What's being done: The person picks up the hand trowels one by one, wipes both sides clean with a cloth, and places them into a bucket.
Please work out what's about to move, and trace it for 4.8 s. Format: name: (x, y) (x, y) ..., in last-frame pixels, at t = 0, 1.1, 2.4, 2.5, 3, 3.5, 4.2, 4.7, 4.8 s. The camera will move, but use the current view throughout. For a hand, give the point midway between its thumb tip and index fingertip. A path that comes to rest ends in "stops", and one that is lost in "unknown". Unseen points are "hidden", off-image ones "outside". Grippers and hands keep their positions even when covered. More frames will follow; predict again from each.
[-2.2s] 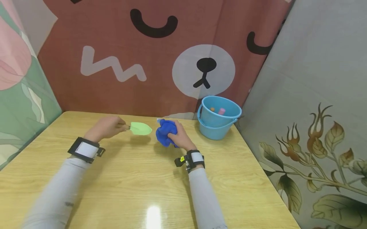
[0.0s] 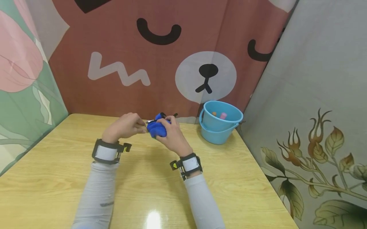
green hand trowel: hidden (146, 131) (154, 132) (155, 132) (154, 133) hidden hidden (151, 135) (150, 135)
blue cloth: (157, 127) (162, 132) (170, 122) (168, 122) (161, 125) (159, 128) (159, 131) stops
left hand: (147, 131) (137, 128) (145, 131) (147, 131) (150, 132) (149, 132) (148, 132) stops
right hand: (157, 129) (162, 133) (169, 122) (167, 122) (160, 124) (158, 128) (157, 131) (160, 132) (160, 132)

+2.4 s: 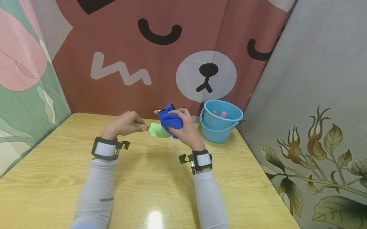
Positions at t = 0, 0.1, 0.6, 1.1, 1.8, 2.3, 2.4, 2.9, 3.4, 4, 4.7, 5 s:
blue cloth: (170, 120) (168, 120) (162, 123) (160, 126) (159, 129) (161, 130) (162, 130) (164, 130) (167, 130) (171, 125) (169, 118) (165, 119)
right hand: (170, 120) (168, 120) (161, 122) (159, 126) (158, 129) (161, 131) (161, 130) (163, 130) (166, 131) (170, 125) (169, 116) (165, 117)

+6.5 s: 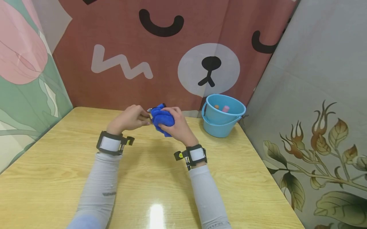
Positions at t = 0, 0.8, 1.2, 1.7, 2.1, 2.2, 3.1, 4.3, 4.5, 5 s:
blue cloth: (162, 119) (165, 121) (167, 121) (170, 121) (174, 120) (175, 119) (174, 114) (161, 119) stops
left hand: (152, 122) (149, 121) (146, 120) (143, 119) (141, 118) (140, 117) (147, 121) (152, 124) stops
right hand: (162, 117) (164, 119) (167, 119) (169, 119) (173, 117) (174, 116) (175, 109) (161, 118) (161, 119) (161, 122)

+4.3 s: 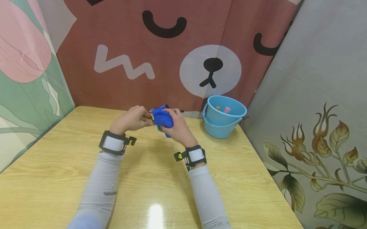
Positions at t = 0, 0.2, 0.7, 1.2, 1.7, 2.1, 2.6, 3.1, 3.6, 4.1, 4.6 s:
blue cloth: (163, 119) (162, 119) (163, 121) (166, 123) (168, 124) (170, 124) (172, 121) (169, 118) (164, 119) (162, 123) (163, 126)
left hand: (154, 124) (154, 125) (154, 123) (151, 123) (147, 122) (144, 121) (145, 123) (148, 124) (151, 125) stops
right hand: (163, 118) (163, 119) (163, 122) (166, 123) (169, 124) (170, 123) (173, 120) (169, 116) (163, 117) (162, 122) (162, 125)

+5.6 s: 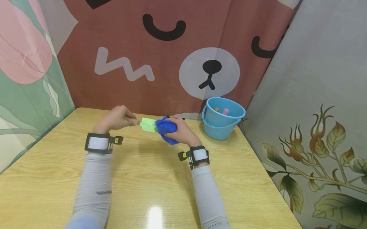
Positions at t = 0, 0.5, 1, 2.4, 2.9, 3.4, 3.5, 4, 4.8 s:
green hand trowel: (147, 125) (145, 116) (155, 112) (166, 122) (161, 122) (155, 122) (154, 122) (158, 121) (164, 123)
left hand: (138, 123) (133, 117) (144, 114) (155, 122) (149, 121) (144, 121) (143, 121) (147, 121) (153, 122)
right hand: (166, 127) (173, 120) (171, 122) (171, 120) (171, 123) (172, 125) (172, 124) (170, 125) (168, 123)

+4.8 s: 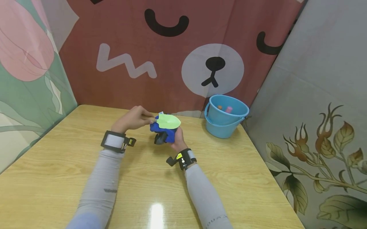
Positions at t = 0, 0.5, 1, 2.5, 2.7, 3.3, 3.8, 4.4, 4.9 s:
green hand trowel: (166, 122) (164, 123) (160, 123) (155, 119) (158, 119) (164, 123) (163, 124) (157, 123) (151, 123)
left hand: (155, 121) (153, 121) (148, 122) (142, 120) (146, 120) (152, 122) (151, 123) (145, 123) (139, 123)

